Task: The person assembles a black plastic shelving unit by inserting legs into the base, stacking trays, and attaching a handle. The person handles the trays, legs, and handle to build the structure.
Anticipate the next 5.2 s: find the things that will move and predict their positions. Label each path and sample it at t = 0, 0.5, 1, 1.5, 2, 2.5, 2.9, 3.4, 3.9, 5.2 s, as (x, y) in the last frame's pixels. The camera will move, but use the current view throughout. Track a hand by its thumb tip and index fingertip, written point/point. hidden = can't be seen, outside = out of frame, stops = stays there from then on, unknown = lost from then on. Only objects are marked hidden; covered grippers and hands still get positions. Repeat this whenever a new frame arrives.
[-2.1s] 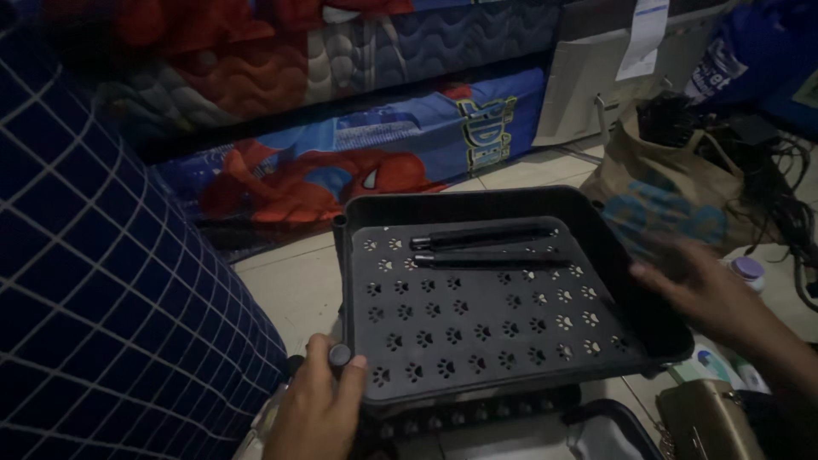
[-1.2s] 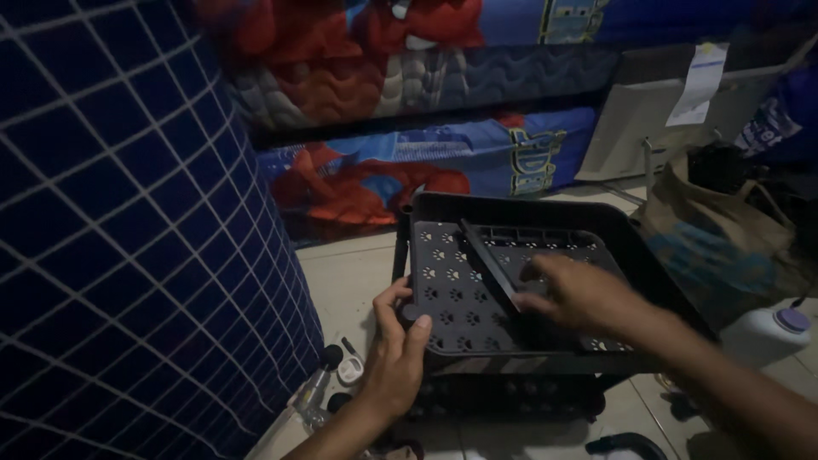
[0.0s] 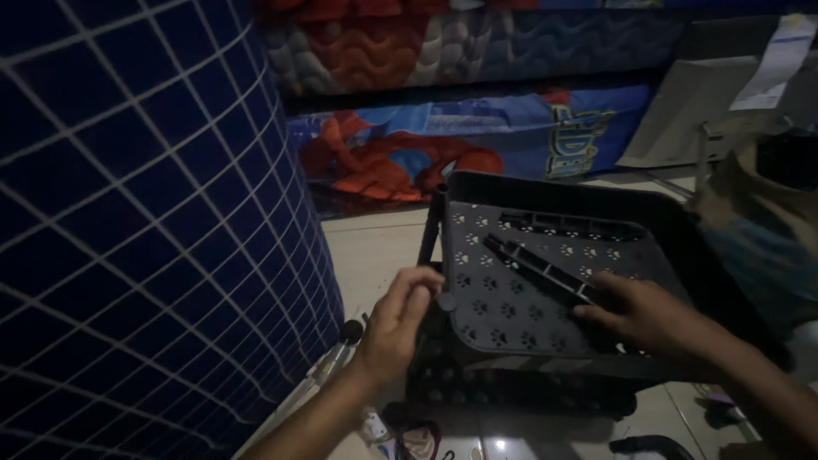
black paw-print tray with capped corners: (575, 275) (575, 275) (575, 275) (575, 275) (571, 274) (567, 273) (563, 265) (558, 288) (598, 285) (601, 279)
black plastic leg: (552, 275) (548, 274) (555, 276) (560, 272) (572, 282) stops
left hand: (426, 290)/(440, 279) (433, 343)/(433, 311) (435, 352)/(436, 321) (437, 352)/(444, 319) (451, 341)/(455, 332) (452, 340)/(453, 336) (430, 343)/(430, 328) (536, 351)/(525, 317) outside outside/(817, 329)
right hand: (576, 312)/(586, 294) (583, 319)/(589, 289) (591, 321)/(595, 292) (594, 314)/(601, 282) (502, 389)/(494, 346) (500, 383)/(508, 371) (482, 370)/(500, 335) (809, 387)/(799, 357) (716, 378)/(709, 345) (735, 357)/(691, 330)

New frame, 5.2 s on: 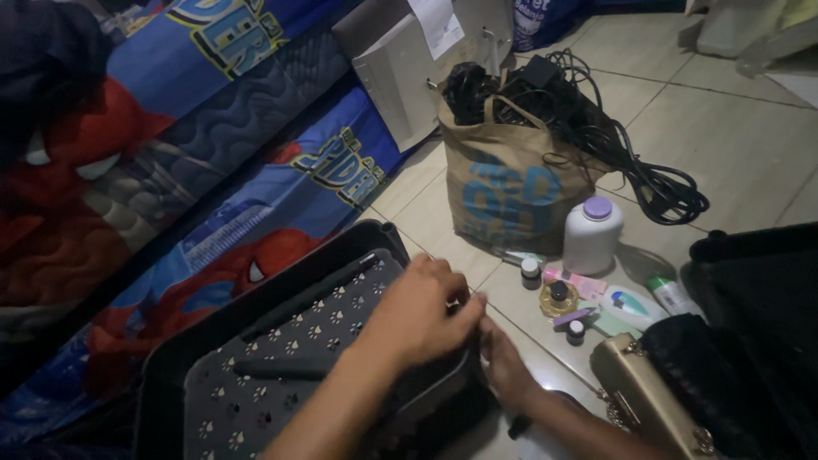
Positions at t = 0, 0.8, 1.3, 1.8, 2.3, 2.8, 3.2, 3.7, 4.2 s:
black paw-print tray with capped corners: (297, 358) (345, 363) (339, 368) (318, 359) (318, 359) (299, 336) (286, 343) (309, 342) (295, 311)
left hand: (475, 295)/(456, 293) (408, 226)/(394, 231) (405, 219)/(387, 224) (204, 263)/(201, 248) (199, 376)/(185, 347) (164, 358)/(187, 343) (157, 365)/(179, 353) (123, 427)/(161, 403) (54, 391)/(118, 362)
right hand: (487, 312)/(457, 303) (408, 268)/(401, 256) (402, 266)/(397, 253) (427, 234)/(420, 223) (236, 323)/(245, 301) (127, 370)/(171, 317) (118, 372)/(166, 367) (361, 282)/(405, 253) (429, 256)/(448, 241)

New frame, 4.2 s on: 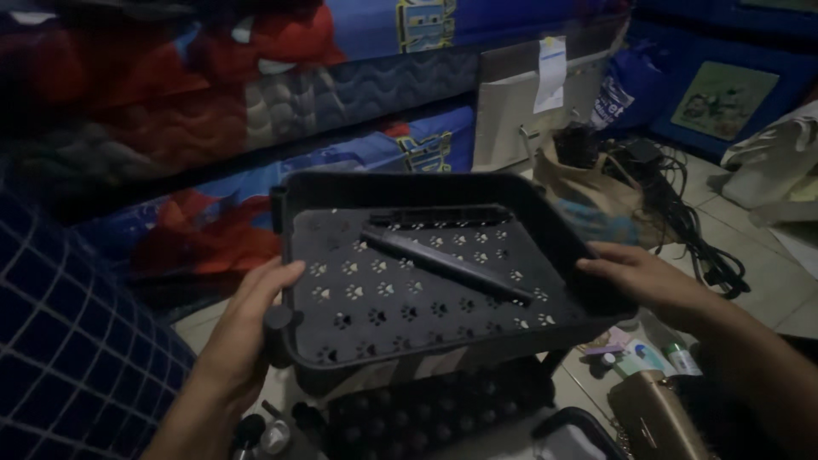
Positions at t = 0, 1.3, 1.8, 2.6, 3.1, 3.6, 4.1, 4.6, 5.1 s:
black paw-print tray with capped corners: (435, 275) (499, 149) (429, 220) (434, 252) stops
black paw-print tray with open corner sockets: hidden hidden hidden outside outside outside (603, 213) (398, 293) (397, 311)
left hand: (287, 265)/(298, 263) (333, 374)/(319, 397) unknown
right hand: (584, 264)/(583, 260) (582, 181)/(586, 175) (505, 234)/(506, 230) (711, 354)/(734, 335) (780, 400)/(788, 409) outside (674, 324)/(662, 313) (509, 360)/(497, 346) (524, 371)/(510, 360)

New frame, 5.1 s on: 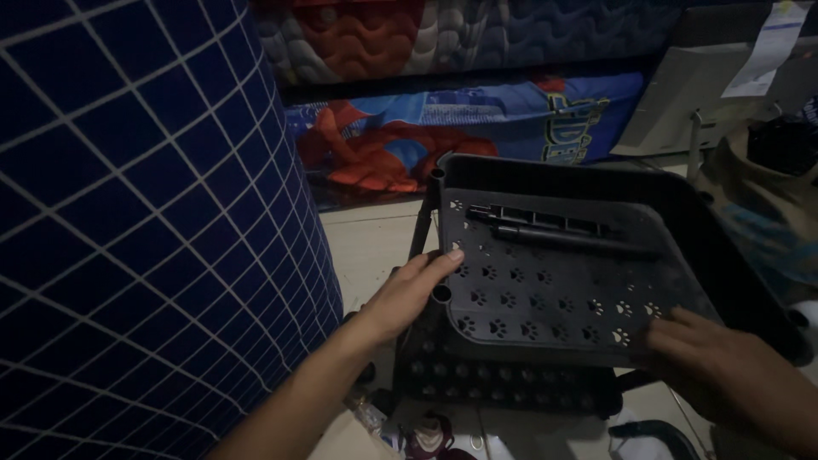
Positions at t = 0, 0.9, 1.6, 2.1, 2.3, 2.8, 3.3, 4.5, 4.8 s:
black paw-print tray with open corner sockets: (582, 262) (576, 276) (555, 299) (552, 303) (551, 302) (564, 293) (563, 288) (574, 280) (577, 265)
left hand: (455, 253)/(465, 271) (453, 251)/(470, 266) (413, 274)/(418, 272) (414, 265)/(418, 285) (413, 262)/(416, 283) (435, 250)/(438, 277) (425, 281)/(438, 277) (423, 281)/(436, 272) (419, 297)/(431, 296)
right hand: (658, 376)/(643, 360) (710, 357)/(708, 327) (810, 367)/(737, 346) (749, 383)/(696, 362) (757, 382)/(701, 359) (795, 360)/(716, 333) (785, 344)/(716, 334) (791, 332)/(772, 317) (643, 382)/(663, 291)

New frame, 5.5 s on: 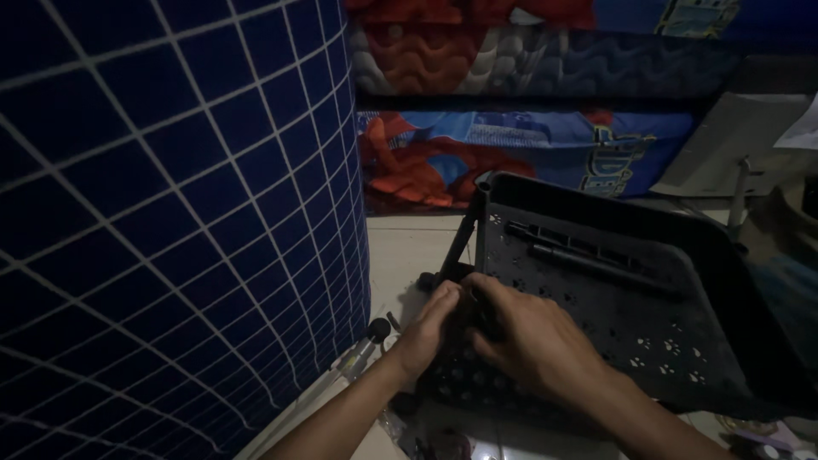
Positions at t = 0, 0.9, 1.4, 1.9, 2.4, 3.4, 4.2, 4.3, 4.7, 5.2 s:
black paw-print tray with open corner sockets: (613, 291) (594, 288) (560, 276) (599, 284) (735, 352) (726, 329) (644, 318) (638, 312) (592, 313) (607, 316)
left hand: (453, 291)/(472, 300) (460, 207)/(462, 202) (463, 218)/(466, 211) (463, 215)/(463, 204) (719, 271)/(707, 230) (790, 290)/(761, 277) outside/(797, 264) outside/(782, 270) outside/(817, 250) (813, 261)/(777, 223)
right hand: (471, 344)/(464, 275) (473, 194)/(477, 173) (471, 199)/(482, 194) (524, 194)/(528, 172) (755, 303)/(737, 287) (715, 310)/(701, 298) (627, 324)/(631, 303) (626, 327)/(628, 306) (645, 320)/(647, 299) (647, 309)/(647, 288)

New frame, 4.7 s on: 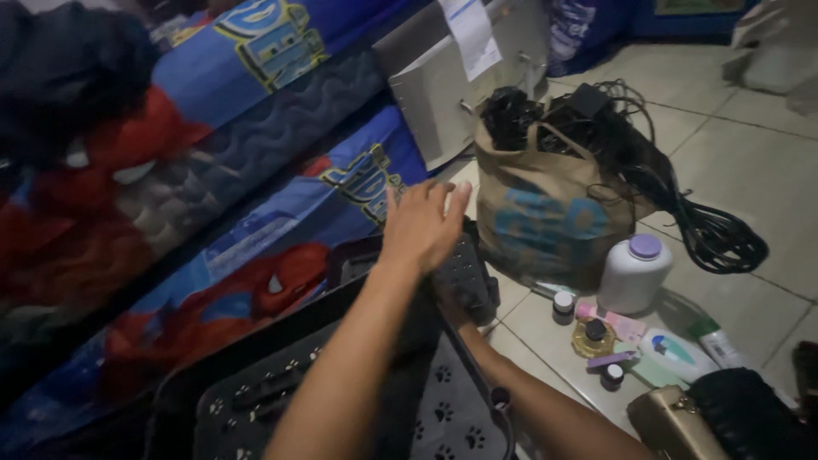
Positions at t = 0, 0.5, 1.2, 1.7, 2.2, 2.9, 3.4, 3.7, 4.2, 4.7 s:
black plastic leg: (281, 402) (281, 402) (233, 416) outside outside outside outside stops
black plastic leg: (271, 387) (271, 387) (182, 434) outside outside outside outside outside outside outside
left hand: (460, 207)/(451, 200) (387, 258)/(369, 227) (298, 403)/(286, 361) outside outside outside outside/(8, 342) (108, 403)/(124, 372) (108, 414)/(129, 378) (106, 410)/(116, 384)
right hand: (429, 320)/(425, 296) (411, 319)/(407, 294) (419, 261)/(425, 260) outside/(115, 428) outside outside (51, 451)/(75, 405) (105, 381)/(129, 363) (83, 372)/(95, 361) (89, 381)/(104, 357)

